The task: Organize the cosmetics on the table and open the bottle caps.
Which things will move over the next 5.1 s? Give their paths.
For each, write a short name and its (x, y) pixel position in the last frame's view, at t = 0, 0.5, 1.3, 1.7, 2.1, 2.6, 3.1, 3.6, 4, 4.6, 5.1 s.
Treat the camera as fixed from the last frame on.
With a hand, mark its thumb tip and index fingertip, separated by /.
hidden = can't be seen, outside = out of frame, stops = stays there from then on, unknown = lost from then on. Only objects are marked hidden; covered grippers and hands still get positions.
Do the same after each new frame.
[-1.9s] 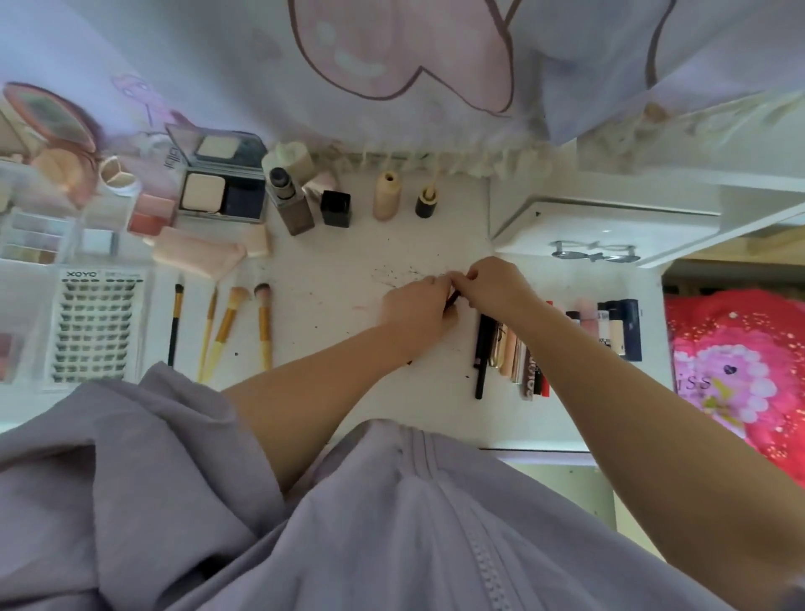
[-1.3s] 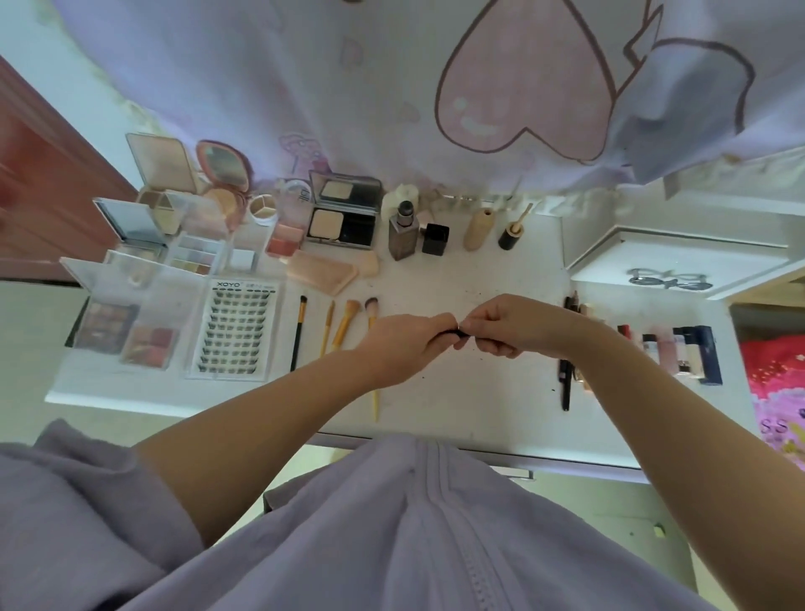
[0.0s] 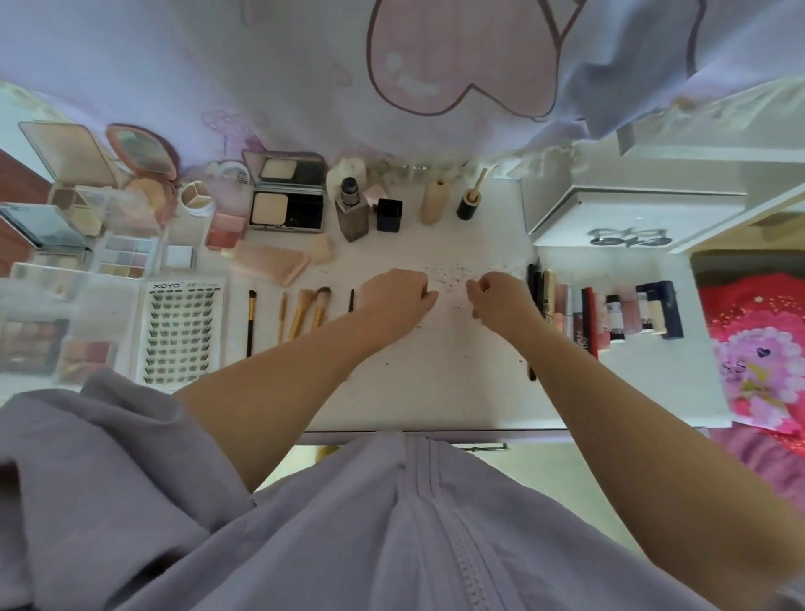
slim black makeup pencil: (531, 292) (536, 298) (454, 332) (386, 345) (380, 336) (378, 337) (405, 335) stops
short black pencil cap: hidden hidden hidden (470, 324) (413, 321) (402, 336) stops
long black wooden eyebrow pencil: (538, 302) (538, 302) (538, 302) (538, 302) (538, 302) (538, 302) (540, 317) (522, 293) (475, 321) (479, 374) (446, 327)
left hand: (432, 284)/(414, 298) (526, 290)/(511, 290) (448, 320)/(443, 332) (396, 323)/(397, 334) (390, 295)/(376, 313) (387, 285)/(370, 295) (540, 299)/(526, 293) (509, 298)/(499, 294) (468, 320)/(468, 308) (496, 362)/(488, 362) (433, 266)/(421, 289)
right hand: (471, 280)/(475, 301) (541, 266)/(543, 278) (454, 319)/(451, 341) (473, 322)/(467, 334) (422, 311)/(429, 332) (409, 305)/(426, 321) (558, 267)/(551, 273) (530, 252)/(546, 276) (509, 296)/(522, 313) (506, 355)/(508, 378) (461, 318)/(466, 325)

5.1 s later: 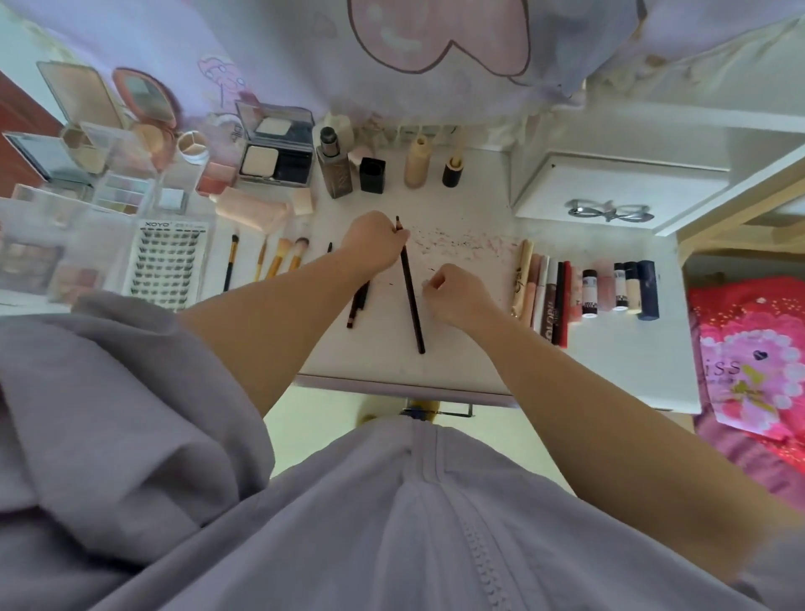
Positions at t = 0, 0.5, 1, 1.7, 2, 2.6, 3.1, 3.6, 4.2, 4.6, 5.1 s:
long black wooden eyebrow pencil: (410, 286) (367, 287) stops
gold mascara tube: (519, 292) (519, 292) (520, 290) (485, 243) (445, 257) (392, 279) (382, 292) (382, 293) (382, 285) (390, 285) (389, 285)
mascara wand with gold cap: (526, 253) (526, 253) (525, 256) (512, 230) (481, 246) (442, 268) (426, 295) (426, 298) (419, 295) stops
left hand: (403, 227)/(392, 250) (379, 227)/(358, 241) (511, 269)/(492, 265) (477, 248)/(456, 256) (451, 256)/(436, 258) (418, 270)/(406, 268) (416, 282)/(409, 278) stops
right hand: (427, 280)/(433, 288) (385, 271)/(398, 286) (531, 235)/(532, 245) (486, 215)/(492, 238) (470, 220)/(464, 253) (440, 251)/(439, 269) (434, 260)/(436, 296) (429, 275)/(431, 286) (431, 264)/(430, 269) (434, 257)/(433, 288) (433, 268)/(431, 274)

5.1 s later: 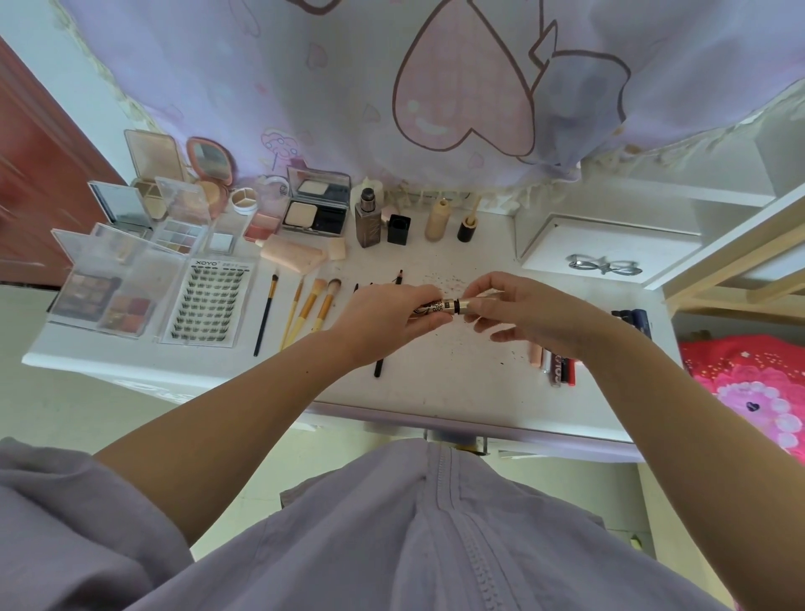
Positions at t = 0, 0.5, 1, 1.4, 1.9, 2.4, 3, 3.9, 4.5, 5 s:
gold mascara tube: (430, 309) (438, 301) (440, 305) (413, 310) (418, 300) (417, 315) stops
mascara wand with gold cap: (475, 306) (483, 298) (485, 306) (490, 317) (484, 318) (432, 325) (437, 316) stops
peach cosmetic tube: (535, 354) (535, 354) (535, 354) (535, 354) (535, 354) (535, 354) (529, 338) (483, 315) (431, 307) (426, 315)
pink wand with reddish-brown cap: hidden hidden hidden hidden (541, 306) (541, 306) (538, 303) (515, 303) (466, 303) (460, 313)
left hand: (449, 313)/(438, 307) (456, 307)/(446, 301) (455, 309)/(444, 303) (419, 313)/(417, 308) (425, 303)/(417, 310) (423, 306)/(397, 310) (525, 316)/(511, 311) (493, 310)/(479, 315) (446, 304)/(425, 322) (440, 311)/(415, 327)
right hand: (463, 299)/(459, 306) (472, 292)/(468, 306) (469, 288)/(471, 318) (486, 317)/(489, 322) (479, 326)/(473, 330) (429, 320)/(441, 333) (543, 297)/(541, 306) (500, 288)/(502, 311) (464, 289)/(458, 313) (464, 304)/(458, 320)

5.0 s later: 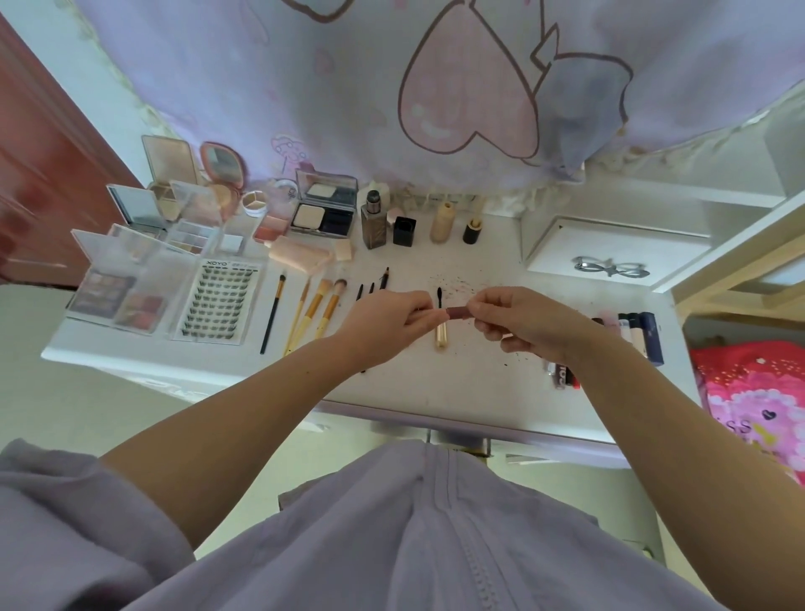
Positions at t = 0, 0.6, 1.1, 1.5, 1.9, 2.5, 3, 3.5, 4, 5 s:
peach cosmetic tube: (428, 315) (448, 310) (455, 312) (448, 316) (426, 301) (446, 327) (422, 322) (406, 325) stops
pink wand with reddish-brown cap: (460, 312) (479, 309) (487, 313) (484, 314) (519, 309) (470, 323) (428, 322) (417, 323) stops
silver mascara tube: (551, 368) (551, 368) (551, 368) (551, 368) (551, 368) (551, 368) (551, 368) (549, 345) (522, 307) (468, 305)
mascara wand with silver cap: (555, 311) (555, 311) (555, 311) (555, 311) (555, 311) (555, 311) (555, 311) (556, 310) (542, 297) (501, 304)
left hand: (442, 311)/(416, 327) (459, 308)/(436, 321) (465, 311)/(440, 324) (455, 314)/(430, 326) (435, 294)/(428, 311) (451, 317)/(431, 323) (424, 303)/(411, 308) (552, 326)/(532, 320) (526, 304)/(510, 308) (481, 305)/(475, 307)
right hand: (466, 304)/(459, 320) (486, 307)/(475, 313) (492, 301)/(483, 317) (494, 315)/(485, 312) (536, 320)/(521, 313) (474, 330)/(479, 336) (437, 318)/(445, 331) (559, 295)/(559, 303) (523, 284)/(533, 308) (495, 290)/(498, 312)

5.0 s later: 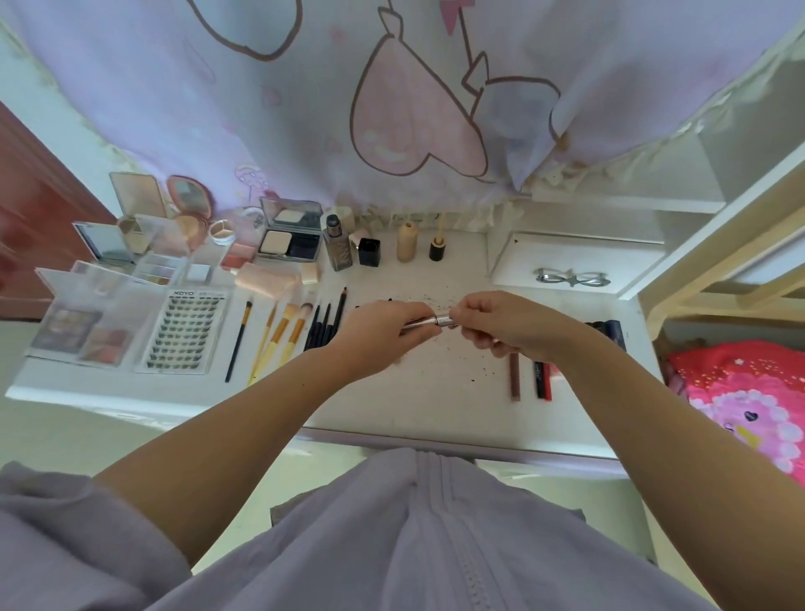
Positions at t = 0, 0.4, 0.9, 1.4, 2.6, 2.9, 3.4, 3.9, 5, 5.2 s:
silver mascara tube: (420, 324) (426, 321) (417, 327) (417, 313) (404, 335) stops
mascara wand with silver cap: (450, 321) (462, 318) (480, 325) (478, 322) (413, 348) stops
brown lettered cosmetic tube: (514, 374) (514, 374) (514, 374) (514, 374) (502, 367) (470, 337) (441, 316) (426, 322) (447, 313) (444, 309)
red wand with silver cap: hidden hidden hidden hidden (500, 328) (494, 325) (472, 306) (465, 316) (490, 309) (486, 304)
left hand: (435, 322)/(431, 324) (442, 321)/(439, 323) (424, 324)/(421, 333) (420, 309)/(415, 314) (509, 358)/(488, 342) (470, 342)/(464, 338) (434, 317)/(430, 323) (423, 322)/(418, 324) (445, 313)/(440, 312) (442, 308)/(436, 307)
right hand: (446, 307)/(450, 329) (458, 298)/(456, 329) (492, 325)/(486, 327) (474, 329)/(477, 338) (491, 319)/(505, 331) (493, 310)/(496, 330) (474, 293)/(468, 305) (465, 303)/(468, 329) (480, 286)/(480, 321) (477, 293)/(473, 312)

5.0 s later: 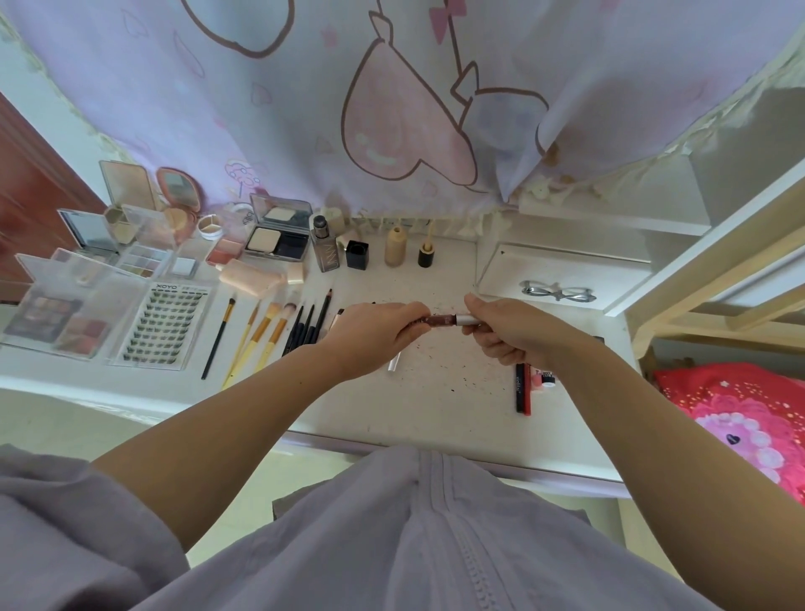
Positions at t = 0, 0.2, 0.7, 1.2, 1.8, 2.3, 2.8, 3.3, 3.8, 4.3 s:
brown lettered cosmetic tube: (428, 321) (425, 317) (428, 320) (372, 320) (416, 348) (410, 347) (401, 359) (401, 359) (401, 359) hidden
red wand with silver cap: (470, 320) (467, 315) (471, 320) (504, 346) (444, 347) (420, 350) (419, 359) stops
black eyeliner pen: (519, 385) (519, 385) (519, 385) (519, 385) (519, 385) (519, 385) (520, 370) (497, 345) (459, 315) (442, 320)
left hand: (424, 322)/(420, 320) (421, 316)/(417, 315) (423, 321)/(418, 318) (368, 319)/(369, 318) (424, 333)/(403, 336) (421, 322)/(401, 327) (523, 355)/(502, 347) (493, 344)/(481, 344) (446, 316)/(447, 325) (448, 321)/(440, 329)
right hand: (461, 296)/(459, 332) (457, 304)/(452, 322) (460, 314)/(461, 322) (504, 346)/(499, 347) (443, 348)/(449, 358) (433, 338)/(444, 355) (524, 331)/(523, 341) (494, 322)/(507, 346) (467, 297)/(477, 310) (451, 307)/(460, 324)

